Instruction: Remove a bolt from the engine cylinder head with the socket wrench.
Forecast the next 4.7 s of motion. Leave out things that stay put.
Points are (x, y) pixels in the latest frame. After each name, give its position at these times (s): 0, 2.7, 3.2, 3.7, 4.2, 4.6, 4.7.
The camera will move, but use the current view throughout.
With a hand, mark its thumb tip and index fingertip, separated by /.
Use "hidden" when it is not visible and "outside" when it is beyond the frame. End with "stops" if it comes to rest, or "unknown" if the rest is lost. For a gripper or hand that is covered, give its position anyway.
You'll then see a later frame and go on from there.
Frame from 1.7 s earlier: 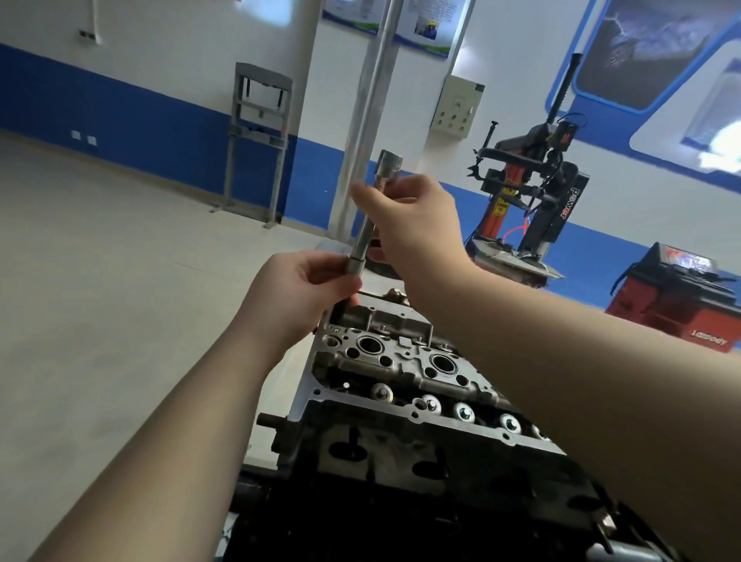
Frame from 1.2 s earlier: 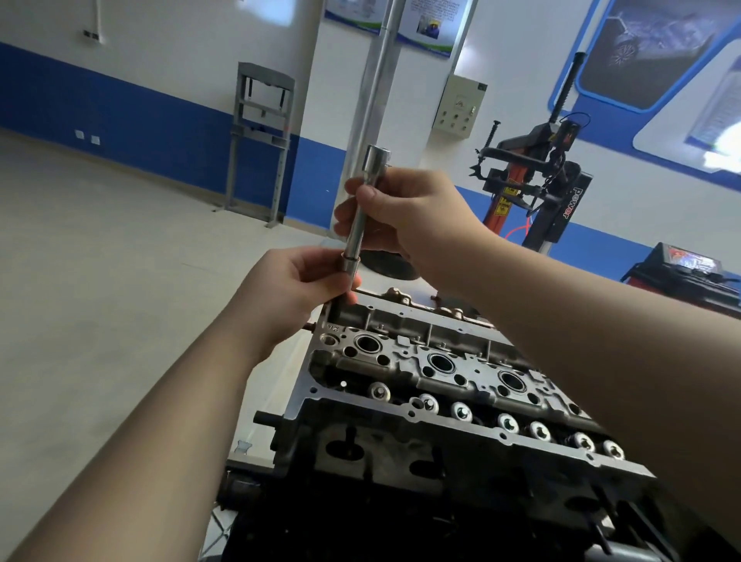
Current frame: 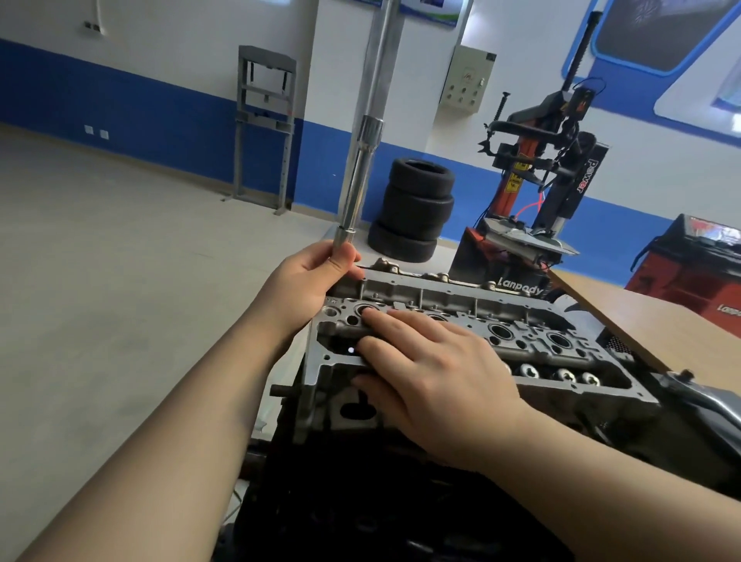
left hand: (353, 235)/(362, 257) (330, 238)/(351, 240) (351, 254)/(347, 235) (349, 241)/(348, 231) (358, 248)/(347, 235) (348, 249)/(348, 232) (358, 248)/(345, 233)
right hand: (364, 369)/(375, 348) (330, 124)/(352, 146) (337, 128)/(364, 147) (344, 119)/(377, 134) (334, 109)/(374, 133) (328, 109)/(346, 120) (336, 110)/(382, 127)

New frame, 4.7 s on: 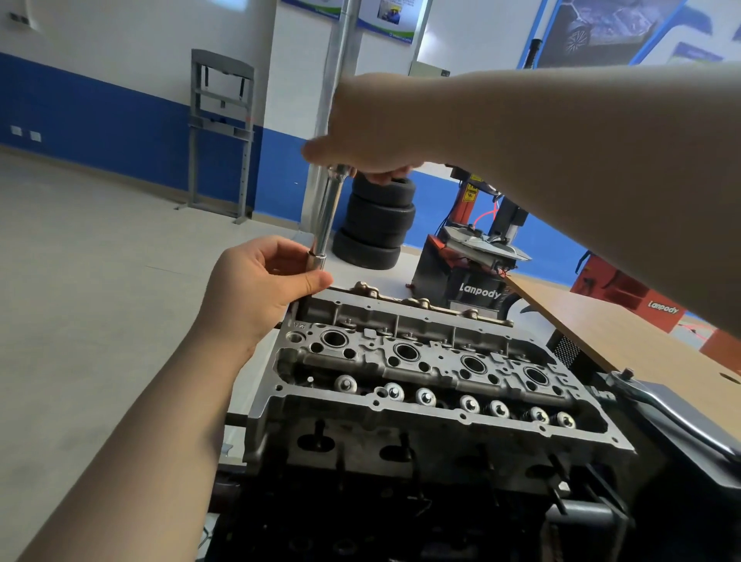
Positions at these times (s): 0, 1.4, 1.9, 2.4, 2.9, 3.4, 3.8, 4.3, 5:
left hand: (330, 274)/(316, 258) (337, 273)/(322, 262) (328, 266)/(317, 252) (330, 268)/(314, 255) (331, 265)/(317, 249) (323, 256)/(325, 254) (342, 269)/(323, 260) (322, 267)/(308, 244) (314, 268)/(320, 252)
right hand: (305, 141)/(351, 159) (306, 141)/(343, 165) (314, 149)/(345, 163) (312, 144)/(340, 161) (309, 154)/(334, 169) (321, 135)/(341, 157) (307, 140)/(351, 162) (312, 149)/(342, 165) (331, 156)/(310, 170)

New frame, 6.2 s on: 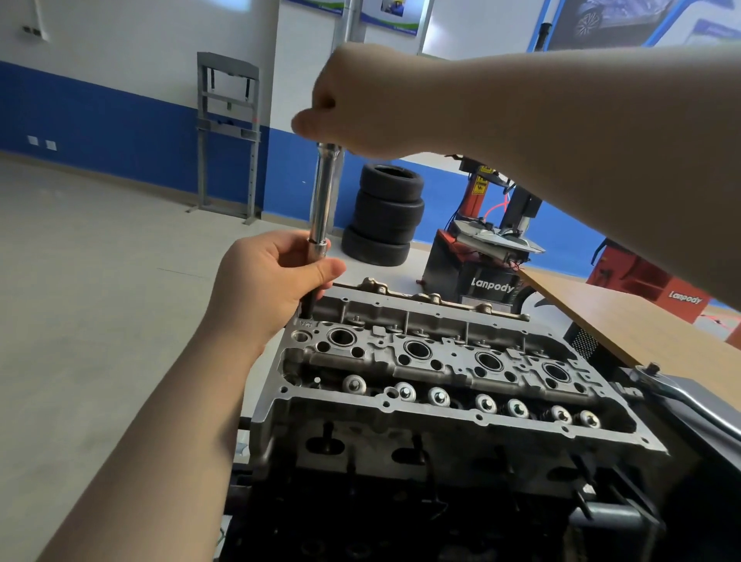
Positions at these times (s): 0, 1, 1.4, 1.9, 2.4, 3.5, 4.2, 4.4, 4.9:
chrome socket extension bar: (324, 183) (335, 185) (339, 179) (337, 185) (336, 182) (330, 176) (335, 180) (324, 176) (320, 175)
left hand: (339, 260)/(330, 248) (334, 263)/(327, 244) (322, 259)/(323, 243) (331, 266)/(327, 247) (339, 264)/(324, 250) (320, 253)/(325, 242) (348, 267)/(324, 250) (324, 254)/(327, 236) (326, 255)/(321, 243)
right hand: (301, 111)/(342, 139) (309, 131)/(351, 146) (296, 124)/(345, 148) (302, 122)/(342, 148) (310, 108)/(351, 131) (340, 132)/(313, 146) (312, 125)/(334, 141) (326, 153)/(294, 143) (308, 153)/(285, 116)

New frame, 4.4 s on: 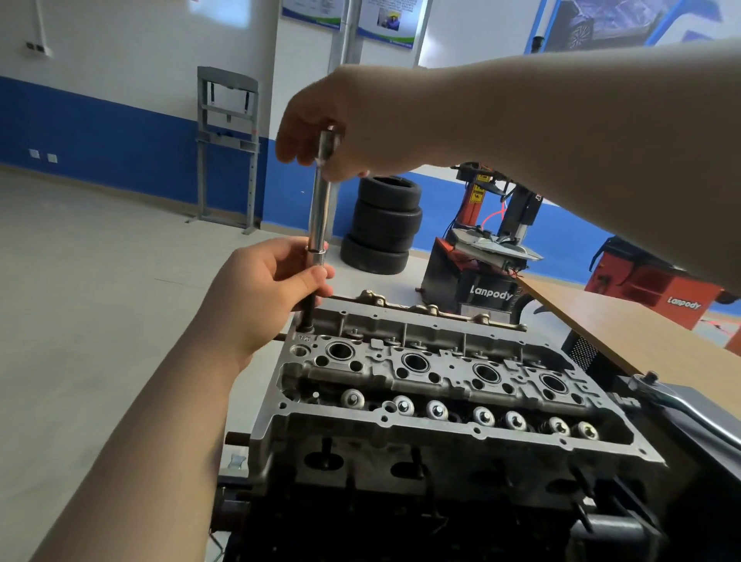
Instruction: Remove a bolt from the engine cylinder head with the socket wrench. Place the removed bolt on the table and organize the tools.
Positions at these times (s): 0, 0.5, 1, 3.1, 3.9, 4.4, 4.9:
chrome socket extension bar: (321, 193) (317, 192) (221, 95) outside outside outside (723, 432)
bit socket with dark tip: (313, 277) (310, 274) (260, 229) outside hidden hidden hidden
ratchet wrench with black handle: (709, 421) (709, 421) (709, 421) (709, 421) (709, 421) (709, 421) outside
long dark bolt: hidden hidden (311, 323) outside outside outside (714, 408)
left hand: (322, 269)/(324, 251) (324, 270)/(318, 258) (272, 200)/(263, 188) unknown
right hand: (323, 172)/(291, 162) (305, 172)/(282, 136) (318, 310)/(322, 317) outside outside outside (733, 445)/outside

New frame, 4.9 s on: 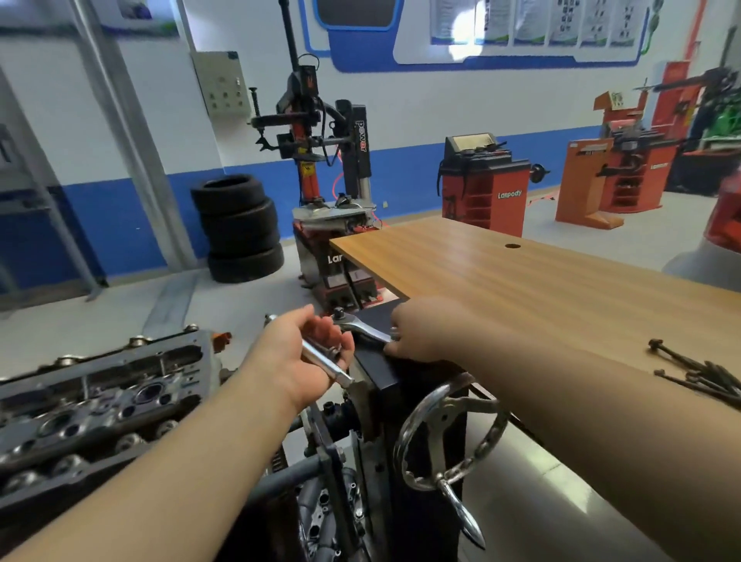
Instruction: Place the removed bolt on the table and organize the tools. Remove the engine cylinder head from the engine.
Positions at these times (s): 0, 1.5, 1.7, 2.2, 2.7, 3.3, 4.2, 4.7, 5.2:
chrome socket extension bar: (317, 356) (478, 369) (480, 370) (528, 363) (614, 339) (589, 376) (613, 390) (613, 390) hidden
bit socket with dark tip: hidden (652, 390) (653, 394) (663, 411) (663, 411) (663, 411) (663, 411) (663, 411) hidden
ratchet wrench with black handle: (384, 338) (676, 405) (681, 428) (681, 428) (681, 428) (681, 428) (681, 428) (681, 428) hidden
long dark bolt: (306, 340) (478, 346) (480, 347) (505, 337) (515, 357) (521, 380) (687, 375) hidden hidden
left hand: (320, 307)/(323, 318) (496, 331)/(496, 337) (497, 333)/(498, 340) (532, 311)/(547, 344) (512, 336)/(535, 342) (522, 359)/(545, 368) (636, 472)/(626, 485) unknown
right hand: (385, 345)/(407, 340) (638, 392)/(642, 388) (650, 402)/(649, 387) (557, 398)/(547, 384) (630, 341)/(620, 339) (609, 362)/(601, 356) (682, 382)/(682, 378) unknown

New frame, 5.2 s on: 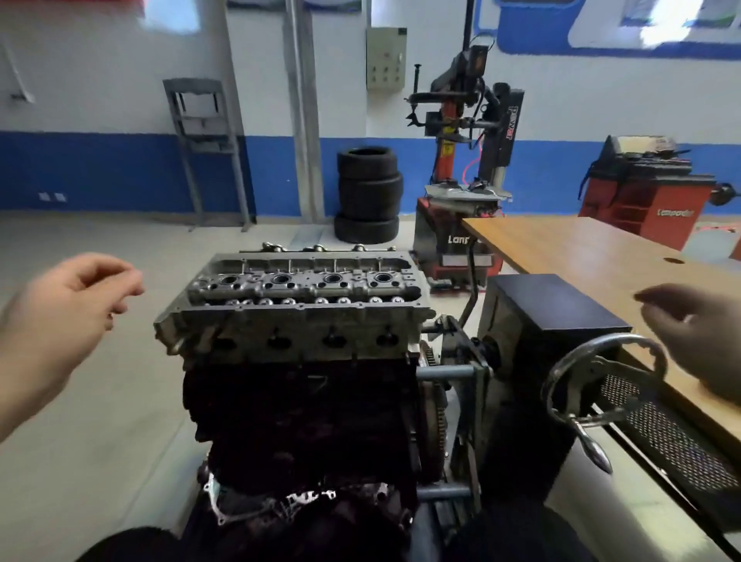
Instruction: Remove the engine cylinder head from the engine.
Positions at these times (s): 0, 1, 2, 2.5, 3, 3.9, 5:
aluminum engine cylinder head: (299, 306) (340, 339) (328, 340) (282, 483) outside outside outside
left hand: (133, 274)/(144, 286) (205, 262)/(208, 283) unknown
right hand: (618, 299)/(615, 294) (431, 282)/(446, 291) (387, 251)/(444, 294) unknown

